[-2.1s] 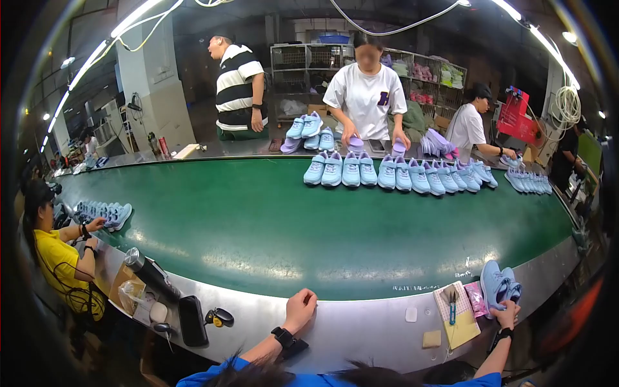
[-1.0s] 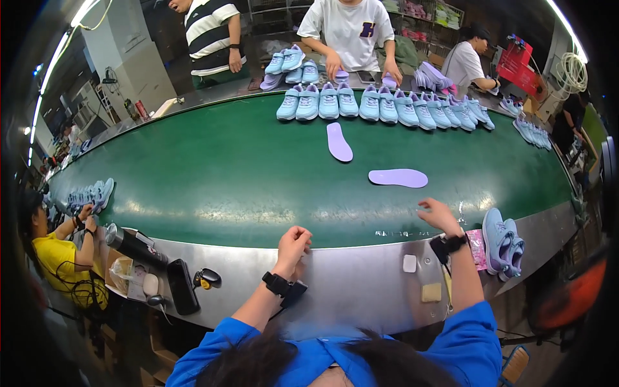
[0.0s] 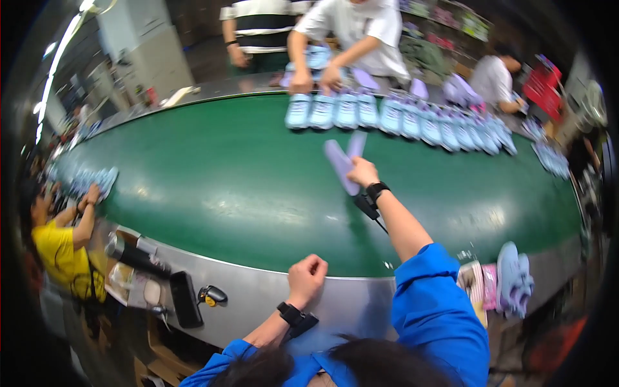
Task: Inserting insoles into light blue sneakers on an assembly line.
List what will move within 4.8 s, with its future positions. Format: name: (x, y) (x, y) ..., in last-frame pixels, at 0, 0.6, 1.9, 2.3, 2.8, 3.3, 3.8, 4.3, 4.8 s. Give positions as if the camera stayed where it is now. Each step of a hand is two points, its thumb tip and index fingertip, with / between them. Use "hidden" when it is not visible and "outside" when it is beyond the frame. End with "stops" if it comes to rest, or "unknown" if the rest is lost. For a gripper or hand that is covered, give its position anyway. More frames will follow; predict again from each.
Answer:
purple insole: (341, 166) (364, 297) (345, 315) (361, 306) (369, 296) (380, 296) (367, 294) (366, 302) (363, 296)
purple insole: (356, 150) (392, 279) (411, 295) (420, 304) (409, 316) (391, 348) (380, 342) (379, 340) (371, 336)
light blue sneaker: (508, 274) (509, 273) (357, 347) (349, 303) (350, 301) (346, 314) (333, 316) (331, 316) (332, 311)
light blue sneaker: (522, 284) (525, 277) (386, 303) stops
left hand: (324, 262)/(320, 267) (357, 292)/(355, 282) (359, 321)/(363, 300) (358, 321)/(362, 306) (350, 318)/(356, 309) (366, 313)/(363, 310) (358, 316)/(354, 311) (361, 322)/(358, 316) (361, 318)/(359, 311)
right hand: (351, 173)/(349, 166) (505, 304)/(520, 289) (392, 323)/(416, 299) (401, 330)/(423, 318) (395, 340)/(417, 327) (393, 362)/(397, 346) (385, 356)/(388, 347) (377, 352)/(383, 347) (370, 348)/(374, 342)

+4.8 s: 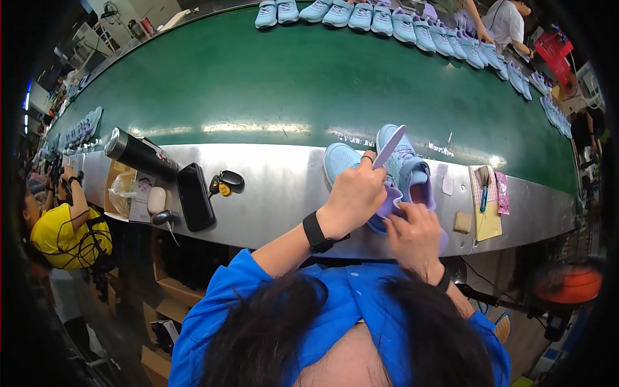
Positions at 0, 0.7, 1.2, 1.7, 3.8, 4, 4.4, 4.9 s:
purple insole: (386, 151) (389, 153) (390, 166) (378, 149) (381, 148) stops

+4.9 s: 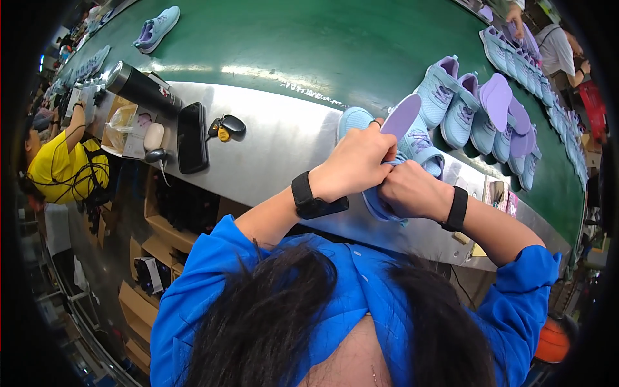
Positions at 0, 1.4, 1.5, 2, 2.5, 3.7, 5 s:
purple insole: (399, 121) (460, 204) (457, 210) (449, 198) (453, 201) (465, 199) (468, 207)
light blue sneaker: (365, 155) (441, 197) stops
light blue sneaker: (421, 148) (412, 152) (414, 153) (427, 162) (432, 163) (447, 171) (463, 191)
left hand: (387, 165)/(387, 156) (430, 177)/(437, 162) (434, 179)/(442, 167) (448, 174)/(445, 167) (453, 177)/(450, 170) (468, 187)/(465, 181) (481, 199)/(481, 189)
right hand: (391, 196)/(397, 195) (451, 221)/(471, 202) (450, 228)/(465, 210) (444, 211)/(449, 202) (441, 205)/(451, 187) (456, 204)/(461, 203) (466, 213)/(482, 189)

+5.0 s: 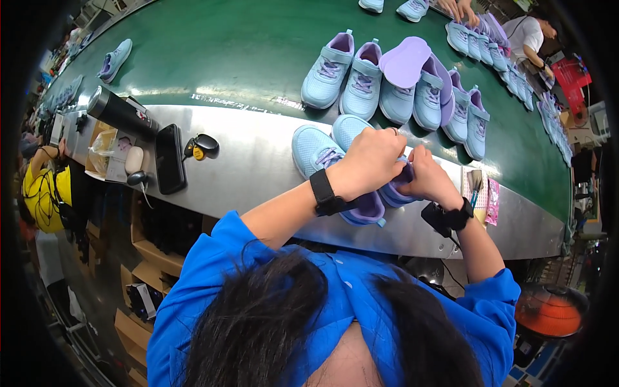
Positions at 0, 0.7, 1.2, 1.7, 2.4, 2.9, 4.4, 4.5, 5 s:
light blue sneaker: (329, 169) (335, 167) (232, 52) (246, 29) stops
light blue sneaker: (372, 158) (377, 161) (293, 18) (303, 9) stops
light blue sneaker: (328, 72) (328, 72) (328, 72) (328, 72) (303, 65) (322, 77) (343, 143) stops
light blue sneaker: (362, 83) (362, 83) (362, 83) (365, 74) (339, 63) (366, 67) (403, 183) stops
pair of light blue sneakers: (412, 98) (412, 98) (412, 98) (412, 98) (412, 98) (412, 98) (412, 98) (412, 98) (399, 93)
purple insole: (406, 61) (406, 61) (406, 61) (395, 64) (454, 53) (434, 96) (346, 102) (323, 100) (299, 145)
purple insole: hidden hidden hidden (382, 70) (444, 46) hidden (387, 156) (372, 144) (346, 156)
purple insole: (442, 85) (442, 85) (442, 85) (442, 85) (442, 85) (442, 85) (454, 172) (449, 151) (399, 81)
purple insole: (448, 105) (448, 105) (448, 105) (448, 105) (448, 105) hidden (457, 181) (451, 158) (395, 87)
left hand: (400, 163)/(395, 153) (377, 225)/(387, 198) (241, 67)/(256, 31) (358, 111)/(364, 86) (327, 73)/(323, 44) (357, 69)/(348, 40) (320, 88)/(329, 83) (296, 91)/(306, 83) (282, 153)/(264, 136)
right hand: (399, 187)/(413, 159) (396, 184)/(397, 187) (408, 153)/(403, 139) (397, 69)/(384, 41) (454, 53)/(451, 61) (429, 99)/(437, 94) (456, 166)/(446, 158) (451, 147)/(447, 134) (397, 74)/(387, 63)

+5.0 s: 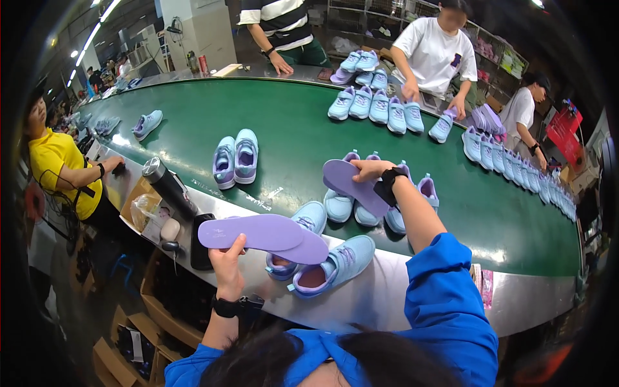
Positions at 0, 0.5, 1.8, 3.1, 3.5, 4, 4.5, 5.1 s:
pair of light blue sneakers: (353, 196) (354, 193) (511, 320) stops
pair of light blue sneakers: (414, 198) (414, 198) (414, 198) (392, 211) (476, 212) (496, 289) stops
purple insole: (251, 232) (250, 243) (292, 228) (299, 258) (307, 261) (337, 260) (287, 265) (297, 256)
purple insole: (285, 244) (284, 257) (320, 218) (327, 255) (320, 253) (346, 251) (303, 259) (297, 259)
purple insole: (356, 186) (354, 187) (524, 267) (397, 203) (501, 224) (522, 293) (404, 284) (406, 285)
purple insole: (351, 192) (350, 192) (518, 278) (393, 208) (497, 239) (519, 306) (405, 299) (411, 280)
left hand: (242, 236)/(234, 224) (172, 224)/(221, 218) (280, 242)/(285, 235) (290, 274)/(292, 254) (303, 274)/(303, 255) (329, 279)/(325, 262) (279, 279)/(270, 268) (301, 265)/(290, 244)
right hand: (352, 181)/(348, 171) (353, 182)/(348, 167) (529, 259)/(541, 246) (397, 195)/(393, 182) (505, 219)/(501, 214) (531, 291)/(531, 283) (414, 282)/(430, 263) (399, 284)/(417, 269)

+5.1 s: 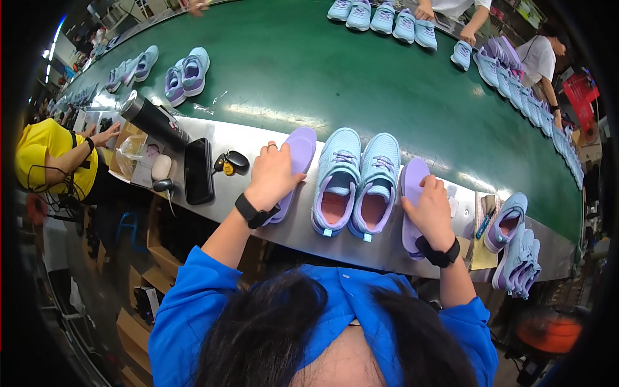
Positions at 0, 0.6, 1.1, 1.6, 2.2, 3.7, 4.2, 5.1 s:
light blue sneaker: (337, 181) (337, 181) (331, 177) (329, 173) (330, 170) (335, 159) stops
light blue sneaker: (376, 185) (376, 185) (382, 189) (384, 187) (384, 187) (390, 163) (384, 165) (381, 162)
purple insole: (290, 166) (321, 176) (308, 175) (277, 215) (258, 213) (357, 202) (361, 201) (380, 204)
purple insole: (415, 201) (395, 187) (406, 196) (410, 230) (405, 237) (423, 246) (409, 249) hidden
left hand: (297, 177)/(283, 153) (323, 199)/(321, 173) (303, 182)/(319, 158) (299, 239)/(295, 209) (306, 212)/(307, 207) (400, 189)/(398, 182) (400, 189)/(393, 184) (406, 190)/(401, 186)
right hand: (406, 199)/(426, 184) (382, 209)/(399, 188) (402, 210)/(414, 180) (411, 252)/(418, 229) (402, 253)/(408, 216) (412, 243)/(414, 215) (398, 249)/(420, 228) (399, 240)/(420, 214)

